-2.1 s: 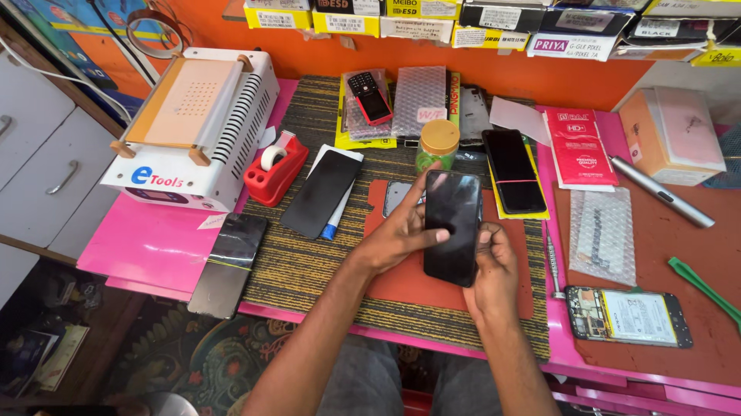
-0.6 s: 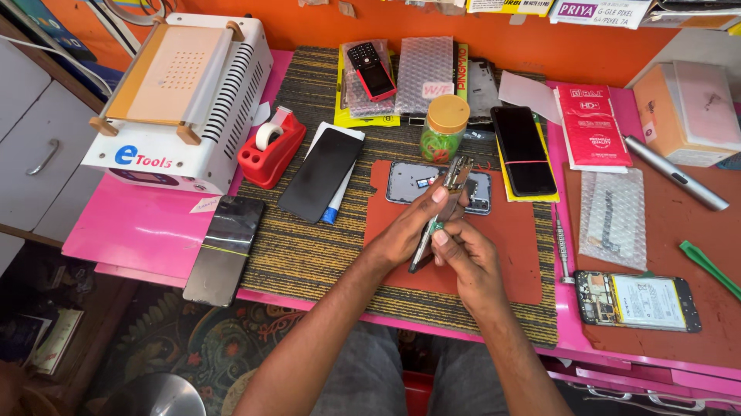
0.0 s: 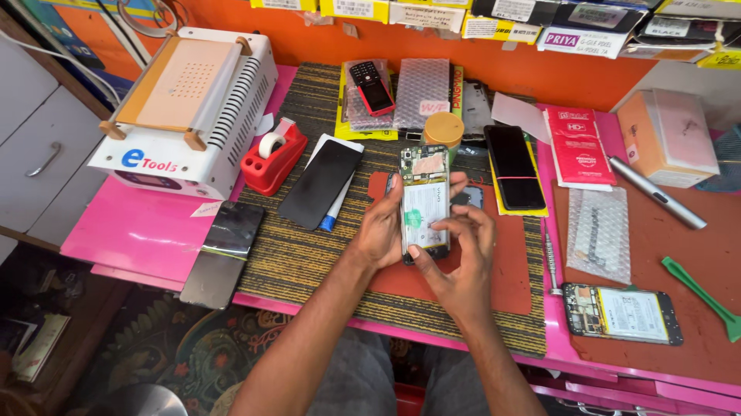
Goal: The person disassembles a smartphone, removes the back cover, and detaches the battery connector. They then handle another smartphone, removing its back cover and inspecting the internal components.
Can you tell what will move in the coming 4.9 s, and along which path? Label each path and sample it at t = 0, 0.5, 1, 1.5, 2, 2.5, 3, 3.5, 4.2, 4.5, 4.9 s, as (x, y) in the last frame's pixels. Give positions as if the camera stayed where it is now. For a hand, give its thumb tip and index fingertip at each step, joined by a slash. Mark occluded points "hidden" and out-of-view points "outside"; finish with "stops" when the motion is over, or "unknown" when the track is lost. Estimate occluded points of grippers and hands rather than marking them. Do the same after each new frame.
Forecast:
opened smartphone with exposed battery: (425, 202) (435, 204) (415, 197) (410, 198) (422, 201) (425, 205) (428, 207) (413, 204) (413, 196) stops
small black speaker module: (426, 253) (431, 255) (414, 248) (408, 247) (411, 251) (412, 254) (413, 251) (422, 263) (438, 275) (438, 275) (490, 270)
left hand: (396, 173)/(447, 166) (441, 219)/(451, 169) (399, 197)/(436, 166) (395, 195)/(423, 161) (409, 202)/(435, 170) (410, 206)/(438, 171) (415, 204)/(440, 173) (402, 179)/(436, 167) (399, 194)/(432, 164) stops
right hand: (414, 248)/(436, 227) (448, 235)/(458, 218) (449, 241)/(445, 231) (418, 254)/(427, 240) (420, 261)/(432, 247) (422, 267)/(436, 259) (433, 254)/(439, 245) (452, 264)/(451, 257) (460, 275)/(467, 260) (440, 282)/(452, 270) (494, 286)/(502, 264)

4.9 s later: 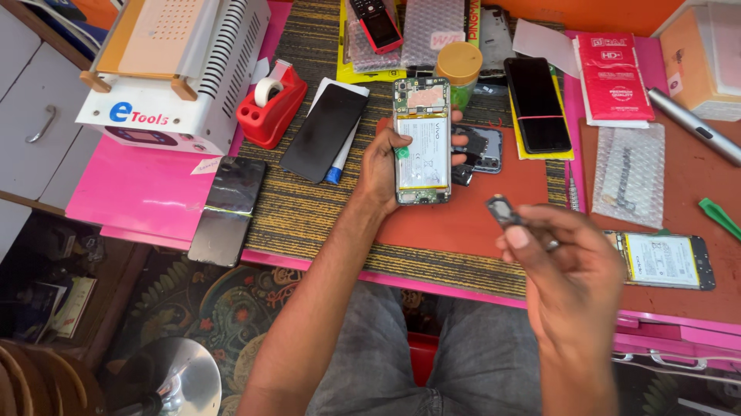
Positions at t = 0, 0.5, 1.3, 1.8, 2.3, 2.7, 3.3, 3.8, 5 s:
opened smartphone with exposed battery: (421, 141) (426, 142) (442, 151) (438, 151) (440, 150) (440, 149) (439, 149) (433, 147) (430, 144)
small black speaker module: (512, 220) (568, 224) (594, 232) (581, 243) (571, 254) (558, 269) (538, 246) (476, 186) (424, 199)
left hand: (407, 141)/(444, 105) (409, 140)/(451, 108) (420, 150)/(461, 118) (418, 149)/(458, 120) (420, 148)/(457, 120) (420, 148)/(458, 120) (419, 146)/(457, 118) (416, 141)/(457, 119) (412, 140)/(446, 113)
right hand: (516, 236)/(525, 213) (577, 239)/(596, 217) (587, 252)/(619, 226) (577, 262)/(609, 228) (564, 270)/(599, 238) (553, 284)/(586, 250) (542, 268)/(571, 231) (490, 192)/(487, 186) (443, 194)/(457, 190)

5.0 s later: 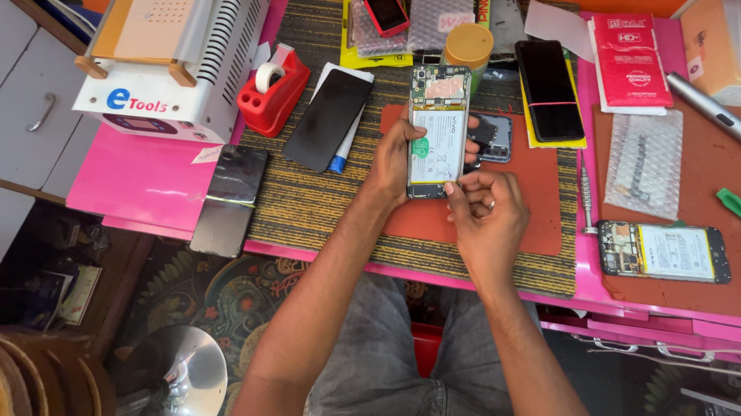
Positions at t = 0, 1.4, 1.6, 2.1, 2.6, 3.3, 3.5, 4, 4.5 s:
opened smartphone with exposed battery: (438, 133) (487, 163) (493, 151) (458, 128) (443, 133) (439, 135) (439, 136) (431, 145) (445, 173)
small black speaker module: (431, 191) (488, 218) (511, 208) hidden hidden hidden hidden hidden hidden
left hand: (419, 129)/(454, 101) (480, 224)/(483, 205) (511, 211)/(510, 196) (534, 197)/(528, 205) (452, 298)/(439, 299) (407, 310)/(398, 299) (377, 292)/(370, 288) (343, 246)/(338, 231) (432, 205)/(436, 108)
right hand: (450, 185)/(465, 181) (502, 205)/(503, 192) (526, 191)/(528, 170) (473, 164)/(486, 102) (464, 166)/(461, 108) (463, 167)/(457, 102) (462, 169)/(458, 102) (454, 173)/(451, 108) (451, 200)/(450, 109)

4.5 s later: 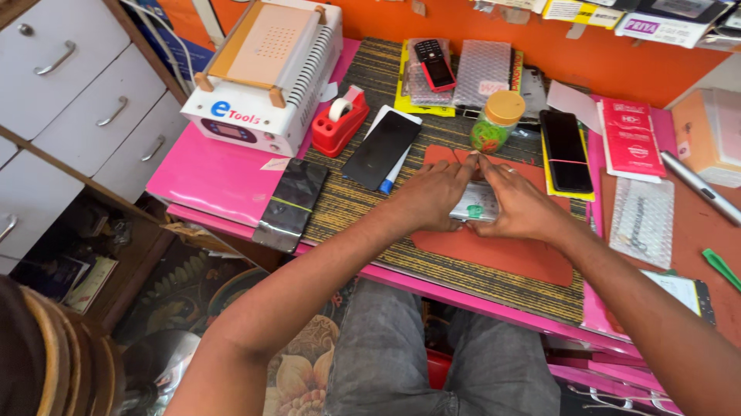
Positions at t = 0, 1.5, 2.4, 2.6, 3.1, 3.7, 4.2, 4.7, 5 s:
opened smartphone with exposed battery: (475, 201) (389, 36) (377, 72) stops
blue Oppo smartphone with stickers: (291, 205) (291, 205) (291, 205) (287, 200) (348, 191) (498, 171) (498, 171) (501, 172) (495, 177)
yellow rubber band: (291, 205) hidden hidden hidden (351, 197) (503, 175) (496, 176) (498, 178) (493, 184)
left hand: (457, 230)/(471, 151) (393, 63)/(365, 45) (354, 98)/(336, 71) (301, 216)/(264, 182) (317, 184)/(364, 174) (480, 147)/(522, 162) (478, 152)/(507, 162) (479, 150)/(514, 167) (476, 150)/(514, 170)
right hand: (473, 229)/(480, 154) (530, 198)/(549, 165) (526, 216)/(535, 190) (526, 213)/(533, 192) (534, 201)/(538, 181) (534, 198)/(540, 184) (505, 186)/(512, 183) (510, 190)/(520, 181) (496, 206)/(507, 196)

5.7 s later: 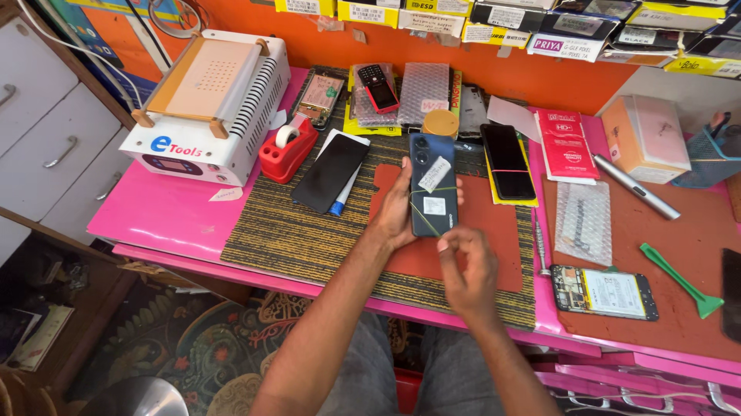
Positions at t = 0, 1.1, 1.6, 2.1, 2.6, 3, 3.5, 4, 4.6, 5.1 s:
blue Oppo smartphone with stickers: (433, 185) (429, 190) (454, 181) (470, 182) (488, 198) (472, 201) (463, 205) (460, 209) (457, 207) (456, 202)
yellow rubber band: (428, 214) hidden (601, 221) (607, 225) stops
left hand: (402, 159)/(450, 170) (430, 178)/(432, 150) (435, 182)/(436, 157) (449, 200)/(460, 176) (481, 196)/(481, 150) (444, 194)/(447, 178) (431, 203)/(428, 190) (424, 212)/(421, 202) (419, 209)/(421, 205) (416, 243)/(411, 241)
right hand: (441, 243)/(447, 237) (598, 212)/(620, 206) (588, 213)/(601, 218) (452, 204)/(453, 179) (475, 212)/(470, 196) (459, 212)/(495, 165) (450, 220)/(473, 171) (448, 225)/(466, 176) (449, 226)/(463, 177) (452, 224)/(464, 170)

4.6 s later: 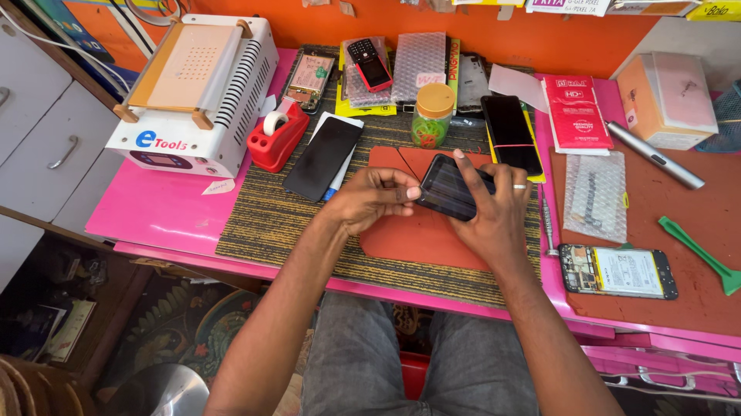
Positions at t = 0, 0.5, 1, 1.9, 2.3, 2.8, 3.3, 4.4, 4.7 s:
blue Oppo smartphone with stickers: (453, 187) (452, 181) (454, 177) (523, 179) (522, 179) (509, 184) (504, 184) (497, 183) (501, 171)
left hand: (412, 192)/(415, 187) (405, 230)/(401, 228) (204, 216)/(192, 217) (163, 207)/(156, 209) (172, 178)/(166, 170) (525, 197)/(525, 147) (537, 167)/(532, 128) (515, 175)/(512, 142) (502, 200)/(488, 132)
right hand: (445, 208)/(456, 155) (450, 205)/(457, 146) (453, 201)/(459, 143) (584, 171)/(512, 152) (575, 165)/(511, 146) (547, 176)/(502, 149) (541, 173)/(497, 146) (533, 169)/(494, 171) (529, 167)/(488, 154)

